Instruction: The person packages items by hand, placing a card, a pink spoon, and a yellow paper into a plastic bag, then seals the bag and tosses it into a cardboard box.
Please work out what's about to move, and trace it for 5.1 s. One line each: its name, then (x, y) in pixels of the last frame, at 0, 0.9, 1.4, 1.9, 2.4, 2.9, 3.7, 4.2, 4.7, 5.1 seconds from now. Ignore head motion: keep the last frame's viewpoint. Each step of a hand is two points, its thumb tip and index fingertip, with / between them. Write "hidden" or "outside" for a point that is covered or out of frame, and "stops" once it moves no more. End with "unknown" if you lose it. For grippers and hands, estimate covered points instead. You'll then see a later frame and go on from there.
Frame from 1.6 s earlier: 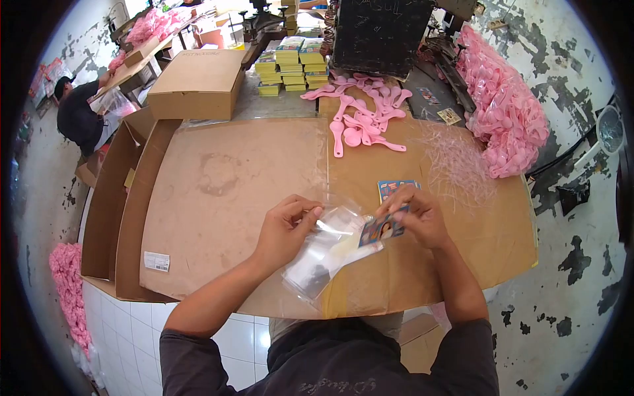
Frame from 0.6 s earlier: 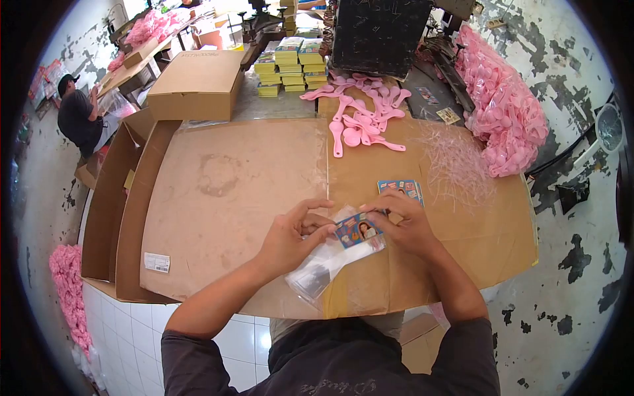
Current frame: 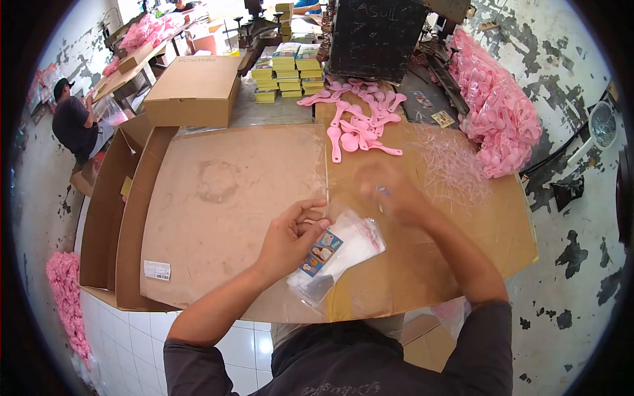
blue picture card with yellow back: (320, 252) (316, 250) (312, 253) (320, 254) (323, 263) (316, 282) (335, 270) (327, 274) (330, 258) (336, 255)
clear plastic bag: (319, 253) (316, 250) (313, 253) (320, 252) (322, 264) (319, 275) (335, 261) (328, 268) (330, 252) (338, 249)
pink plastic spoon: hidden hidden hidden (363, 198) (348, 215) (318, 269) hidden hidden hidden (332, 226)
bunch of pink plastic spoons: (359, 128) (350, 137) (337, 156) stops
left hand: (326, 224)/(323, 204) (324, 226)/(323, 204) (321, 227)/(324, 211) (325, 226)/(328, 216) (331, 235)/(335, 224) (329, 240)/(340, 221) (333, 242)/(339, 212) (336, 251)/(334, 214) (321, 230)/(325, 205) (325, 225)/(332, 218)
right hand: (363, 190)/(357, 181) (351, 122)/(356, 109) (368, 174)/(358, 164) (370, 183)/(372, 164) (356, 201)/(360, 182) (349, 238)/(340, 230) (359, 217)/(358, 207) (348, 224)/(344, 216) (485, 169)/(481, 156) (371, 233)/(364, 209)

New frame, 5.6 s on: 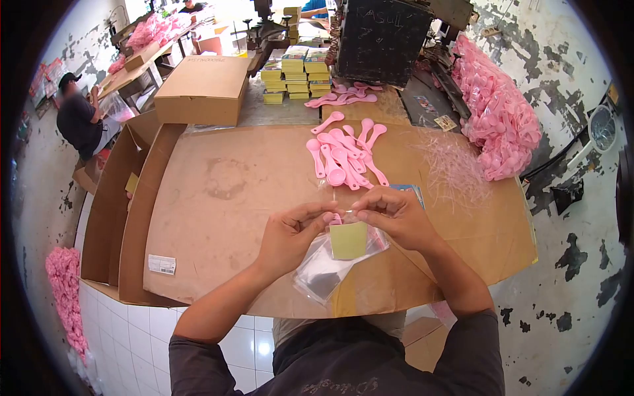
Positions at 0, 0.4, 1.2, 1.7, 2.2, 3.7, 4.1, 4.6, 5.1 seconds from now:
pink plastic spoon: (335, 221) (340, 218) (341, 218) (329, 198) hidden hidden hidden hidden hidden
blue picture card with yellow back: (406, 191) (406, 191) (406, 191) (403, 197) (401, 201) (364, 228) (359, 230) (334, 246) (330, 239)
clear plastic bag: hidden hidden hidden hidden (341, 249) (333, 248) (332, 251) (330, 248) (328, 242)
pink plastic spoon: (375, 169) (375, 169) (375, 169) (375, 169) (375, 169) (375, 169) (375, 169) (373, 168) (378, 197)
left hand: (329, 218)/(335, 207) (331, 221)/(336, 209) (331, 220)/(337, 211) (323, 222)/(327, 208) (301, 196)/(297, 182) (343, 237)/(339, 205) (345, 239)/(344, 211) (337, 228)/(340, 211) (334, 222)/(337, 207)
right hand: (362, 216)/(356, 209) (368, 215)/(362, 210) (368, 218)/(360, 205) (371, 212)/(362, 199) (412, 198)/(412, 182) (373, 219)/(373, 201) (368, 219)/(373, 203) (379, 179)/(377, 172) (403, 185)/(397, 183)

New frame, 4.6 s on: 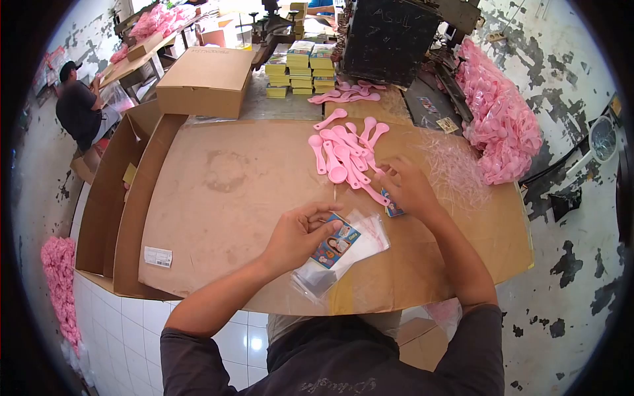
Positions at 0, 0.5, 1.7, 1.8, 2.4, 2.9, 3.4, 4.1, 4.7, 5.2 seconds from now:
blue picture card with yellow back: (334, 243) (332, 235) (358, 233) (358, 238) (345, 260) (337, 252) (343, 247) (355, 236) (361, 239) (358, 234)
clear plastic bag: (331, 245) (330, 238) (351, 237) (352, 237) (343, 256) (335, 249) (343, 243) (353, 237) (359, 240) (357, 235)
pink plastic spoon: (375, 166) (381, 195) (359, 227) (355, 230) (331, 281) (328, 272) (338, 268) (352, 262) (358, 264) (357, 260)
left hand: (338, 225)/(341, 208) (336, 219)/(338, 204) (345, 247)/(353, 216) (347, 239)/(353, 213) (336, 229)/(339, 205) (329, 224)/(335, 202) (330, 212)/(334, 196) (335, 218)/(341, 208) (330, 220)/(341, 214) (332, 224)/(338, 211)
right hand: (381, 177)/(379, 170) (406, 184)/(400, 182) (370, 217)/(373, 208) (367, 218)/(370, 208) (351, 219)/(351, 203) (460, 181)/(456, 190) (441, 187)/(440, 171) (368, 218)/(361, 213) (376, 222)/(366, 218) (365, 228)/(360, 211)

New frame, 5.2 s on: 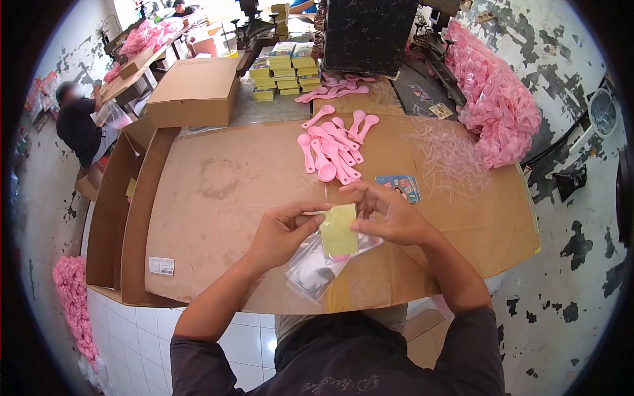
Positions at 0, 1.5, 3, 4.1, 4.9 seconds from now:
blue picture card with yellow back: (339, 231) (151, 171) stops
clear plastic bag: (338, 232) (151, 171) stops
pink plastic spoon: (340, 257) (149, 170) stops
blue picture card with yellow back: (399, 188) (395, 190) (355, 228) (355, 221) (329, 242)
clear plastic bag: hidden (333, 243) (313, 235) (322, 246) (327, 245)
left hand: (320, 222)/(326, 209) outside (310, 201)/(311, 195) (334, 223)/(336, 207) (335, 224)/(339, 207)
right hand: (353, 224)/(347, 207) (404, 187)/(405, 173) (368, 222)/(362, 213) (366, 211)/(359, 197) (362, 140)/(361, 133)

